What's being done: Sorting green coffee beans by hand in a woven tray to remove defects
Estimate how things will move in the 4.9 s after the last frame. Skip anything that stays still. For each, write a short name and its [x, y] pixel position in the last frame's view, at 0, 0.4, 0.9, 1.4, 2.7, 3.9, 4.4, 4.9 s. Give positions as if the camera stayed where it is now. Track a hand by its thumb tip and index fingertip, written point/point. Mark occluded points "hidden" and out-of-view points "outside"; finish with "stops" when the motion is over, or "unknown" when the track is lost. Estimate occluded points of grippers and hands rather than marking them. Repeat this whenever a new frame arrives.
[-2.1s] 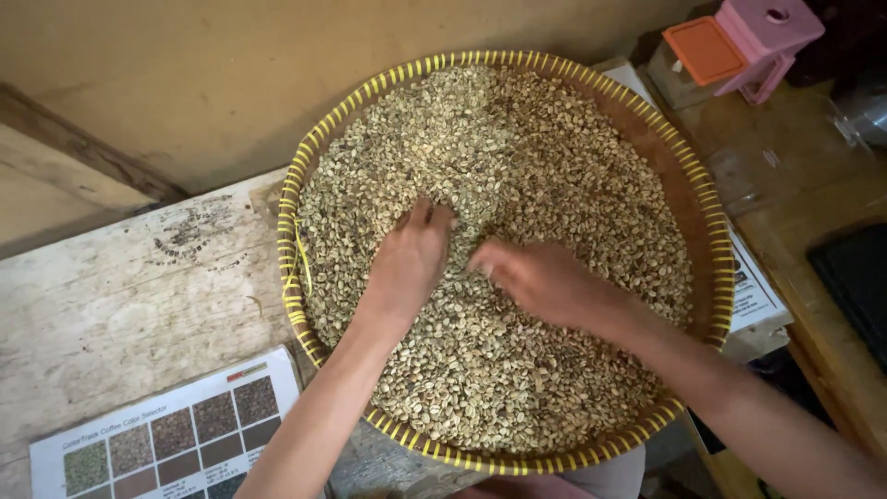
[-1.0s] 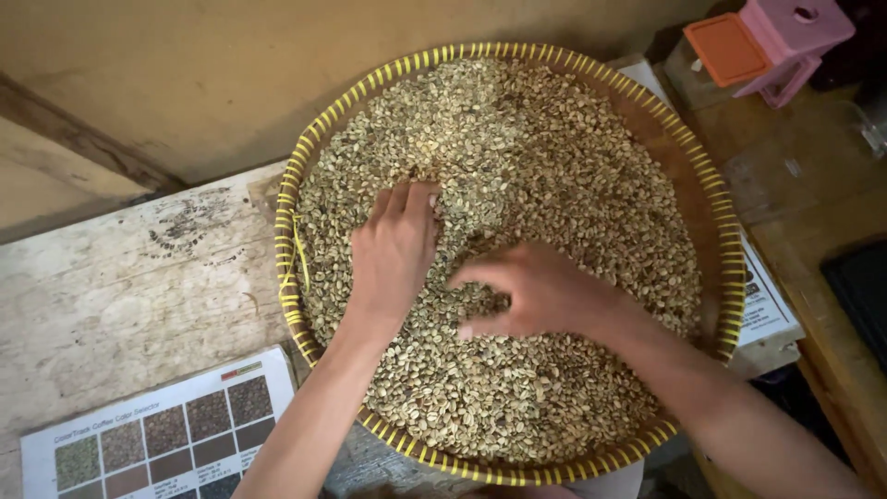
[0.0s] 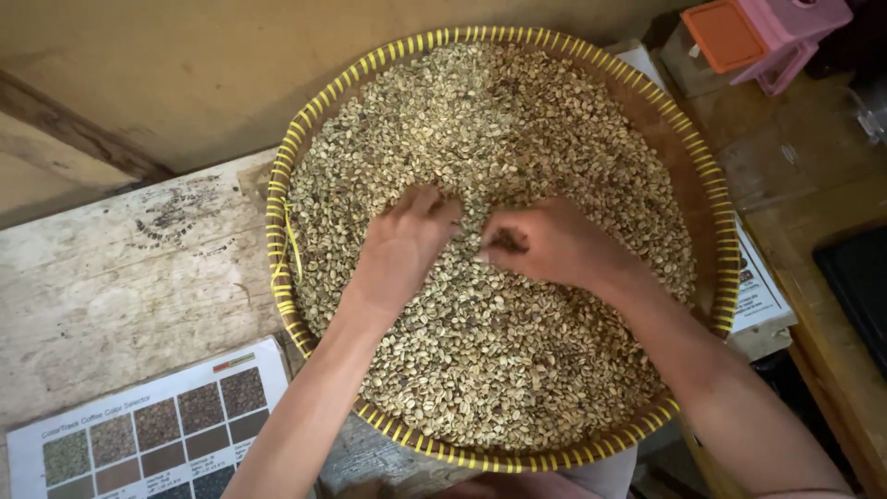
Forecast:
left hand: [451, 233]/[457, 220] [461, 234]/[462, 224] [491, 262]/[493, 261] [491, 263]/[490, 262] [497, 265]/[506, 263] [510, 293]/[494, 276] [480, 260]/[478, 264] [475, 256]/[478, 258]
right hand: [493, 255]/[488, 244] [503, 229]/[500, 215] [527, 284]/[515, 269] [521, 273]/[509, 254] [533, 212]/[519, 229] [522, 225]/[502, 234] [509, 290]/[506, 276] [501, 297]/[494, 272]

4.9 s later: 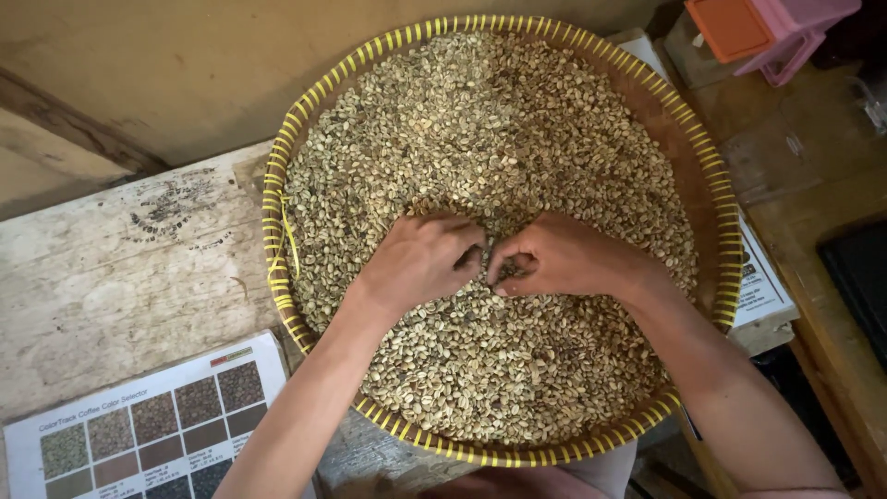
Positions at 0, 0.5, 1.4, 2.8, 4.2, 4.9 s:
left hand: [472, 251]/[476, 253] [481, 255]/[479, 250] [440, 224]/[461, 216] [465, 220]/[453, 208] [440, 215]/[443, 207] [440, 216]/[446, 208]
right hand: [499, 292]/[493, 267] [513, 267]/[503, 258] [540, 214]/[521, 220] [495, 265]/[503, 225] [465, 293]/[451, 283] [454, 315]/[436, 299]

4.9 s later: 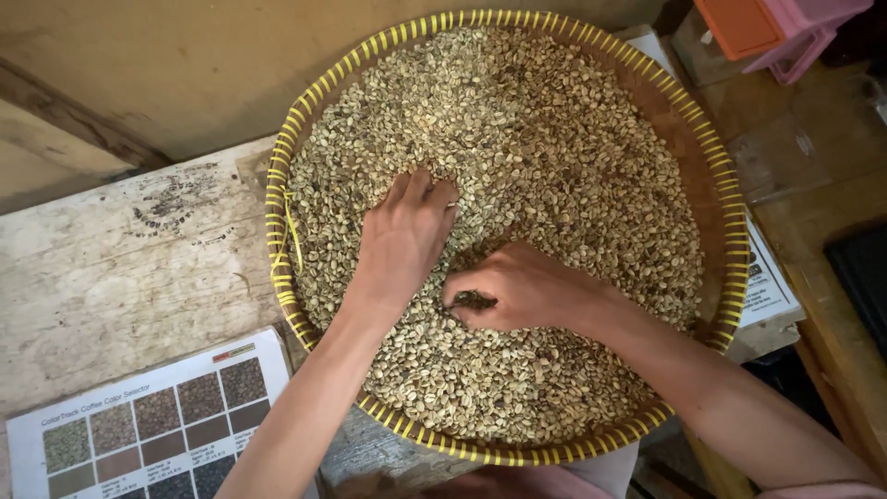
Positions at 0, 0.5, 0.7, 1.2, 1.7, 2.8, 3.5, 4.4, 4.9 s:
left hand: [445, 214]/[451, 205] [478, 238]/[482, 228] [491, 254]/[483, 241] [444, 214]/[453, 199] [495, 218]/[479, 196] [540, 299]/[549, 260] [420, 176]/[440, 163] [429, 187]/[435, 184] [432, 201]/[437, 196]
right hand: [458, 313]/[440, 297] [506, 224]/[490, 204] [511, 197]/[507, 203] [526, 203]/[515, 169] [518, 217]/[497, 190] [549, 199]/[551, 176] [543, 205]/[535, 176] [469, 236]/[451, 217] [475, 245]/[465, 232]

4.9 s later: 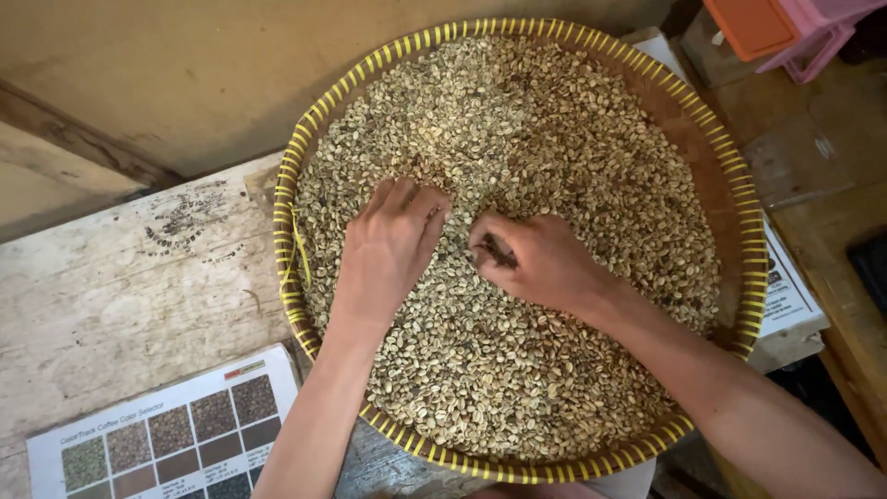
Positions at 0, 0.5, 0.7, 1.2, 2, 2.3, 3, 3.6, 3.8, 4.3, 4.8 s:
left hand: [438, 217]/[444, 212] [433, 220]/[447, 215] [436, 218]/[450, 210] [431, 232]/[439, 226] [444, 232]/[445, 224] [484, 237]/[490, 224] [429, 231]/[440, 221] [438, 242]/[443, 236] [438, 239]/[444, 237] [439, 241]/[442, 236] [453, 249]/[464, 240]
right hand: [483, 259]/[472, 246] [508, 207]/[501, 231] [522, 188]/[510, 219] [513, 208]/[491, 217] [509, 213]/[485, 214] [505, 213]/[480, 221] [486, 277]/[484, 255] [500, 250]/[495, 236] [489, 276]/[484, 262] [488, 262]/[478, 258] [518, 211]/[505, 227]

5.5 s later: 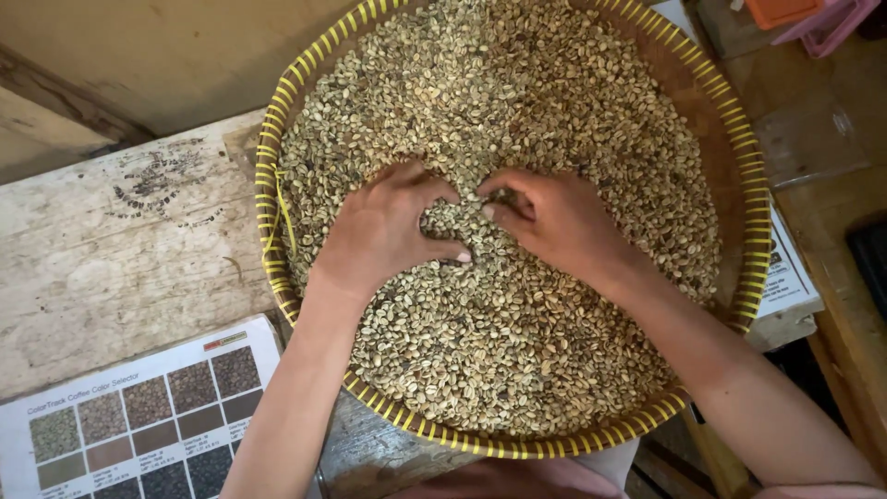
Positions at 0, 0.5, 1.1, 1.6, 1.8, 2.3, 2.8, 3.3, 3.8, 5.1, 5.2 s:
left hand: [472, 250]/[454, 204] [439, 201]/[439, 200] [436, 203]/[439, 195] [437, 204]/[441, 194] [437, 207]/[441, 197] [445, 215]/[447, 202] [437, 214]/[439, 201] [435, 213]/[444, 205] [454, 231]/[460, 224] [471, 197]/[493, 197] [466, 189]/[496, 185]
right hand: [493, 214]/[481, 194] [509, 247]/[491, 249] [502, 248]/[483, 243] [495, 233]/[466, 215] [494, 244]/[467, 240] [493, 224]/[480, 219] [466, 245]/[456, 239] [495, 202]/[486, 208] [512, 172]/[516, 200] [509, 181]/[478, 192] [510, 188]/[477, 193]

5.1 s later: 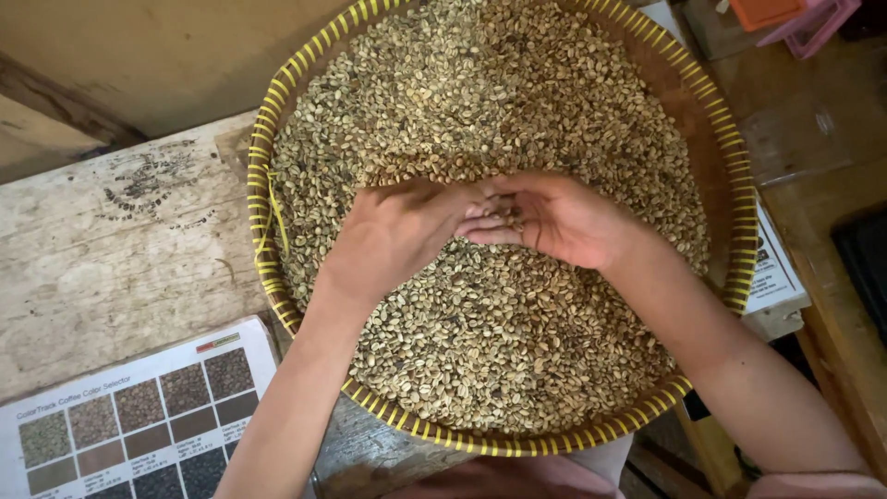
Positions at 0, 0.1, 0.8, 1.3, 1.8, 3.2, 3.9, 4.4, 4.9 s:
small handful of defective coffee beans: [507, 213] [507, 217] [561, 160] [588, 134] [594, 146] hidden hidden hidden hidden
left hand: [461, 199]/[482, 198] [456, 191]/[485, 187] [440, 208]/[451, 180] [446, 202]/[455, 171] [462, 213]/[465, 180] [456, 210]/[458, 170] [450, 216]/[454, 178] [450, 213]/[452, 174] [454, 210]/[458, 171]
right hand: [499, 183]/[469, 194] [500, 190]/[468, 195] [572, 119]/[525, 116] [580, 168]/[555, 90] [613, 109]/[554, 96] outside [882, 105]/[846, 105] outside [641, 255]/[633, 231]

